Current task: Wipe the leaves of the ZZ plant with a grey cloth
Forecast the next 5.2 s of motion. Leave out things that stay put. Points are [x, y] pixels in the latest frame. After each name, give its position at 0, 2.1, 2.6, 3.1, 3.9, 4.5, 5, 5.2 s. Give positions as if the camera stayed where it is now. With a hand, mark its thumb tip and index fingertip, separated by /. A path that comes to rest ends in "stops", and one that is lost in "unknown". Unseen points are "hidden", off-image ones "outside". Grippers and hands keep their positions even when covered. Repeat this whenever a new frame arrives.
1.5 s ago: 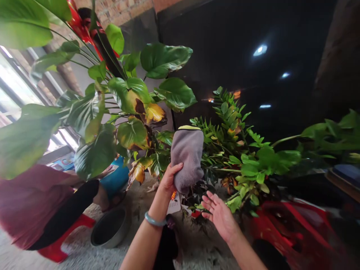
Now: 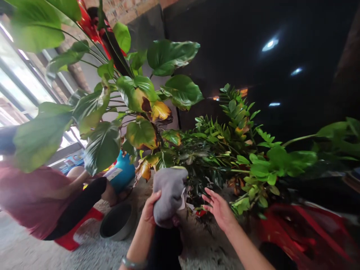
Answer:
grey cloth with yellow trim: [169, 196] [249, 221] [236, 215] [232, 211] [193, 161] [186, 180] [174, 179] [190, 206]
left hand: [164, 191]/[163, 189] [244, 216]/[247, 203] [232, 210]/[232, 198] [229, 209]/[228, 195] [194, 170]/[190, 166] [187, 184]/[184, 181] [173, 185]/[171, 180] [189, 205]/[187, 200]

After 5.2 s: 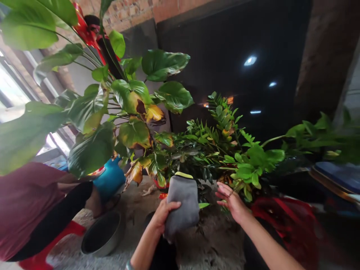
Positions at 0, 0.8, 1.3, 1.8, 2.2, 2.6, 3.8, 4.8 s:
grey cloth with yellow trim: [182, 204] [189, 198] [181, 182] [174, 182] [169, 181] [183, 182] [166, 165] [179, 158]
left hand: [181, 203]/[180, 199] [187, 197]/[187, 192] [181, 185]/[180, 181] unknown
right hand: [218, 187]/[218, 184] [216, 186]/[210, 186] [217, 182]/[210, 182] [218, 183]/[209, 182] [218, 183]/[207, 182] [220, 182]/[209, 182] [218, 182]/[210, 184] [218, 184]/[212, 184]

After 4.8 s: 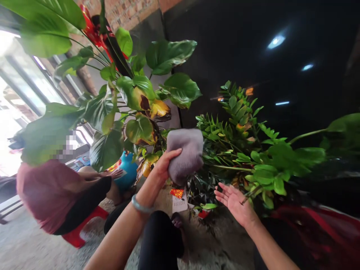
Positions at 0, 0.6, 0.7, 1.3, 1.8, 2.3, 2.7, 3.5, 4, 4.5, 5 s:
grey cloth with yellow trim: [185, 155] [199, 156] [203, 163] [202, 198] [181, 195] [185, 188] [176, 167] [210, 198] [204, 187] [191, 179] [171, 177]
left hand: [185, 153]/[185, 150] [200, 162]/[199, 157] [203, 171]/[201, 166] [202, 196]/[200, 189] [181, 190]/[181, 190] [187, 187]/[187, 187] [178, 170]/[176, 168] [210, 189]/[209, 184] [206, 184]/[204, 180] [191, 181]/[190, 177] [175, 179]/[172, 178]

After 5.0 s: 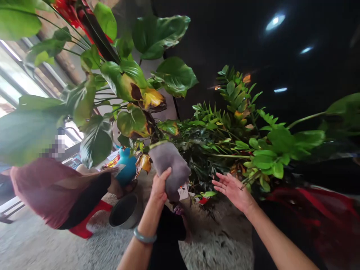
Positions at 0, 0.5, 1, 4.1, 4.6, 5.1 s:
grey cloth with yellow trim: [170, 169] [175, 168] [190, 151] [245, 179] [237, 165] [235, 151]
left hand: [175, 170]/[171, 170] [178, 168]/[173, 167] [190, 155]/[187, 151] [241, 184]/[235, 176] [234, 182]/[232, 170] [235, 160]/[229, 154]

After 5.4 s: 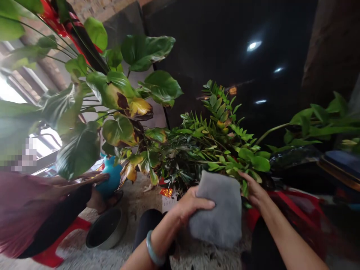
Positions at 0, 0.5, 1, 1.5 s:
grey cloth with yellow trim: [217, 208] [207, 208] [201, 206] [186, 204]
left hand: [214, 203]/[215, 192] [204, 201]/[206, 191] [198, 200]/[199, 190] [183, 199]/[183, 193]

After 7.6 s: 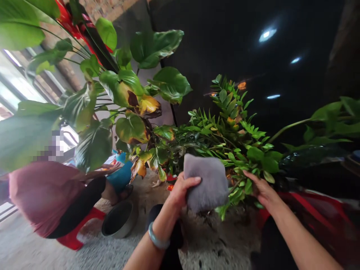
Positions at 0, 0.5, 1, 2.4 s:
grey cloth with yellow trim: [205, 182] [223, 186] [233, 191] [194, 194]
left hand: [201, 181]/[200, 175] [220, 180]/[218, 174] [230, 188]/[229, 181] [189, 195]/[190, 189]

